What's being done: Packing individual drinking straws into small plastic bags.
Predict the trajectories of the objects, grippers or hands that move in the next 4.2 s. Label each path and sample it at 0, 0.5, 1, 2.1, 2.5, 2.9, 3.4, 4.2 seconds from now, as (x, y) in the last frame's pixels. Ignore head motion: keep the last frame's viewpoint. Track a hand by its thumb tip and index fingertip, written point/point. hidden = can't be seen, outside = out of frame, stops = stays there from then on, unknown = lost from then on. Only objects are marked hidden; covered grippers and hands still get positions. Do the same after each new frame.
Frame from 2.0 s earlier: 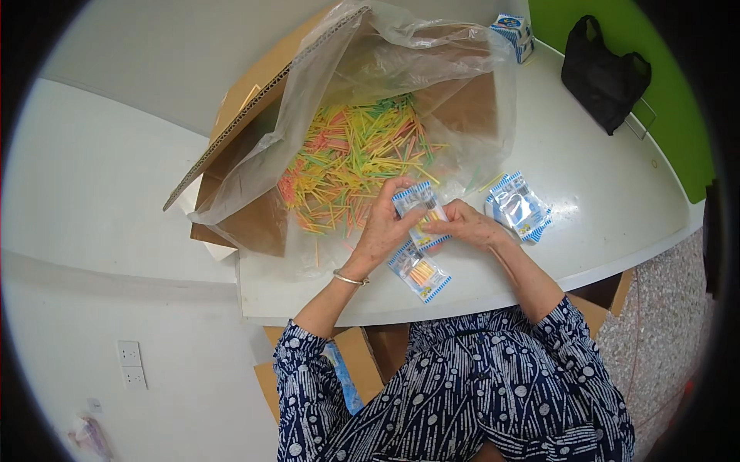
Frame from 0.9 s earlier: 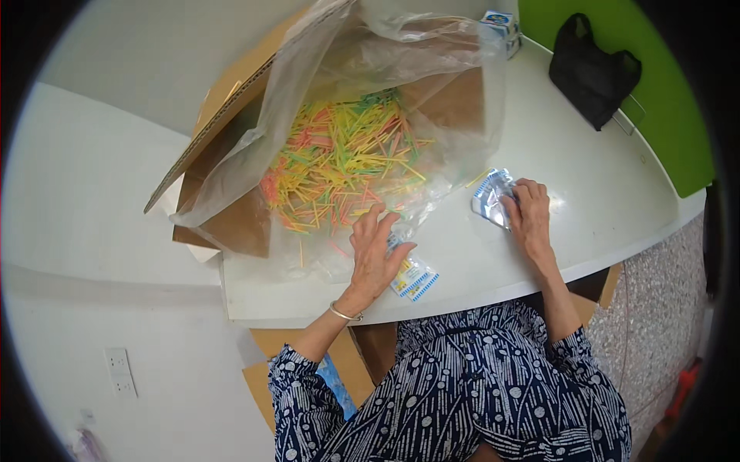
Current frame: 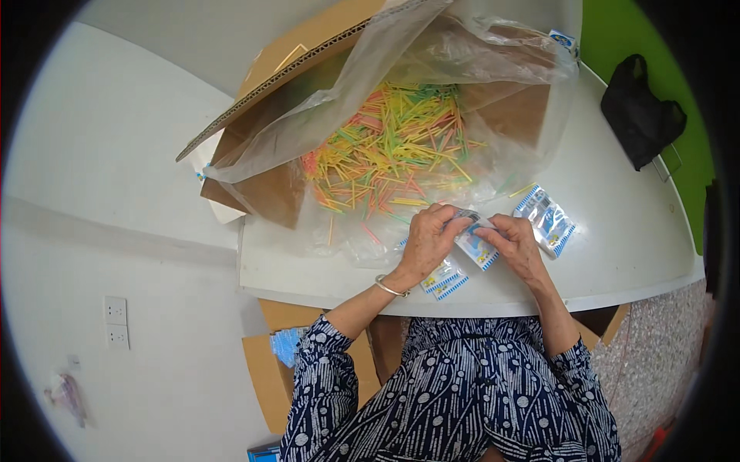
small blue-and-clear plastic bag: (475, 239) (463, 234) (441, 235) (442, 242) stops
left hand: (465, 223)/(466, 219) (430, 214)/(419, 198) (388, 206)/(362, 183) (412, 210)/(409, 185) (391, 206)/(392, 197) (346, 201)/(331, 197) (373, 203)/(360, 189) (370, 192)/(358, 171)
right hand: (480, 234)/(483, 235) (474, 234)/(477, 238) (450, 231)/(451, 226) (450, 242)/(452, 239) stops

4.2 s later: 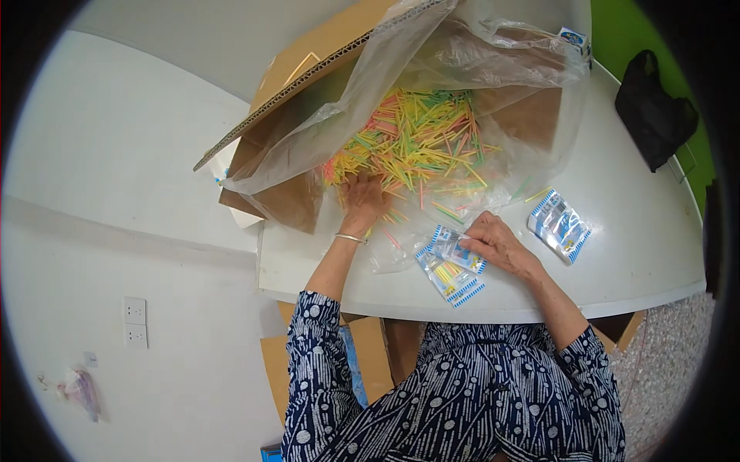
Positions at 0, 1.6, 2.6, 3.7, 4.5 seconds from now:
small blue-and-clear plastic bag: (458, 249) (459, 247) (468, 227) (466, 240) (462, 244)
bunch of pink and yellow straws: hidden (367, 167) (410, 190) (407, 225) (407, 219)
left hand: (389, 196)/(376, 175) (370, 157)/(377, 160) (397, 168)/(410, 176) (396, 211)/(411, 213) (404, 202)/(413, 208)
right hand: (465, 247)/(467, 245) (466, 243)/(467, 238) (476, 229)/(468, 235) (474, 239)/(480, 238) (471, 246)/(474, 249)

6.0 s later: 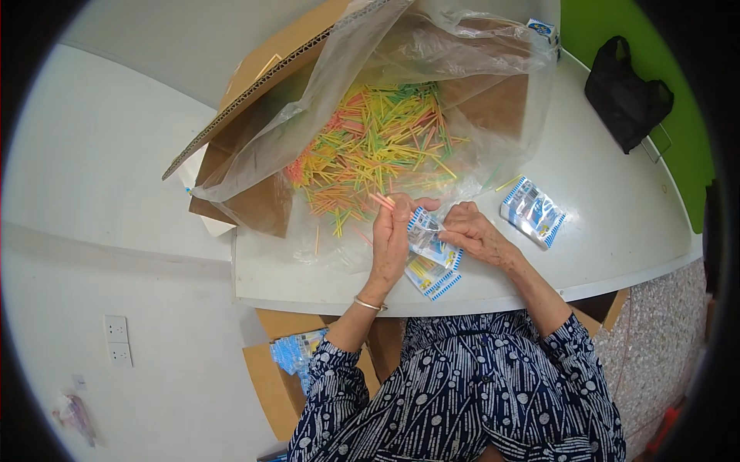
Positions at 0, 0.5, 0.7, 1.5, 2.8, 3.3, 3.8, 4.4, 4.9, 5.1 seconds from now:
small blue-and-clear plastic bag: (434, 239) (415, 201) (417, 203) (439, 225) (423, 264) stops
small blue-and-clear plastic bag: (533, 211) (533, 211) (533, 211) (533, 211) (459, 224) (448, 234) (427, 225) (418, 225) stops
bunch of pink and yellow straws: (400, 211) (416, 204) (418, 208) (440, 230) (424, 261) stops
left hand: (400, 200)/(411, 210) (381, 162)/(399, 159) (405, 176)/(409, 164) (443, 211)/(438, 194) (437, 219)/(436, 209) (429, 217)/(429, 210) (333, 206)/(324, 184) (346, 229)/(332, 193) (334, 208)/(332, 191) (339, 204)/(340, 187)
right hand: (442, 240)/(440, 241) (422, 198)/(419, 202) (424, 202)/(414, 201) (431, 233)/(448, 228) (468, 222)/(471, 212) (452, 226)/(452, 227) (439, 216)/(444, 215) (426, 218)/(429, 219) stops

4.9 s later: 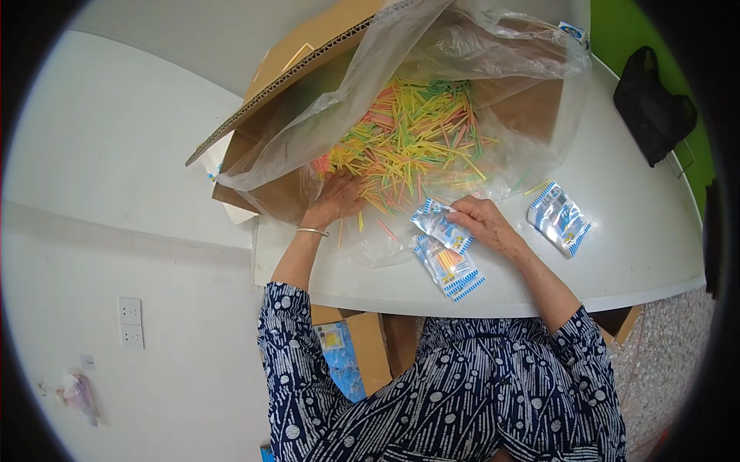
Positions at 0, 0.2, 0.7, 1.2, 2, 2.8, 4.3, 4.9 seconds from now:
small blue-and-clear plastic bag: (443, 226) (445, 225) (445, 225) (446, 225) (442, 228) (450, 208) (457, 178) (463, 216)
bunch of yellow and orange straws: hidden hidden hidden (352, 190) (352, 201) (327, 187) (411, 172) (426, 182)
left hand: (362, 200)/(361, 183) (367, 195)/(369, 178) (357, 188)/(354, 172) (359, 196)/(350, 198) (357, 210)/(349, 205) (325, 170)/(328, 166) (389, 151)/(399, 152) (416, 157)/(429, 163)
right hand: (453, 217)/(458, 219) (454, 218)/(456, 218) (453, 217)/(458, 219) (454, 218)/(460, 219) (452, 219)/(458, 220) (457, 203)/(457, 214) (470, 170)/(462, 171) (471, 211)/(463, 218)

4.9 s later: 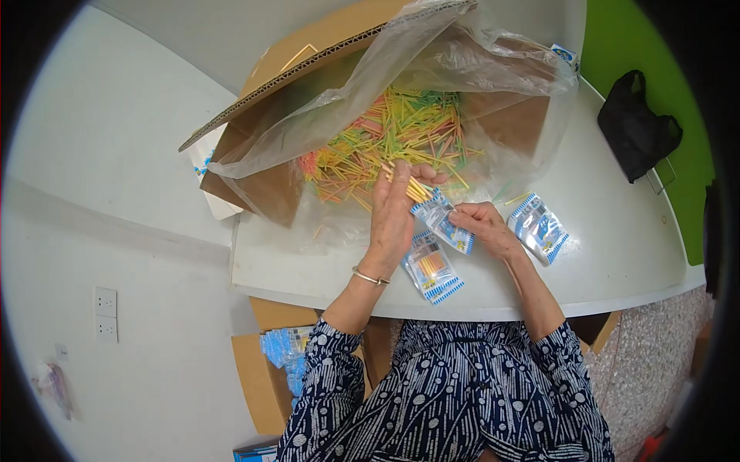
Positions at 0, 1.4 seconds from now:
bunch of yellow and orange straws: (410, 186) (450, 222)
left hand: (403, 161)/(414, 168) (342, 186)/(342, 179)

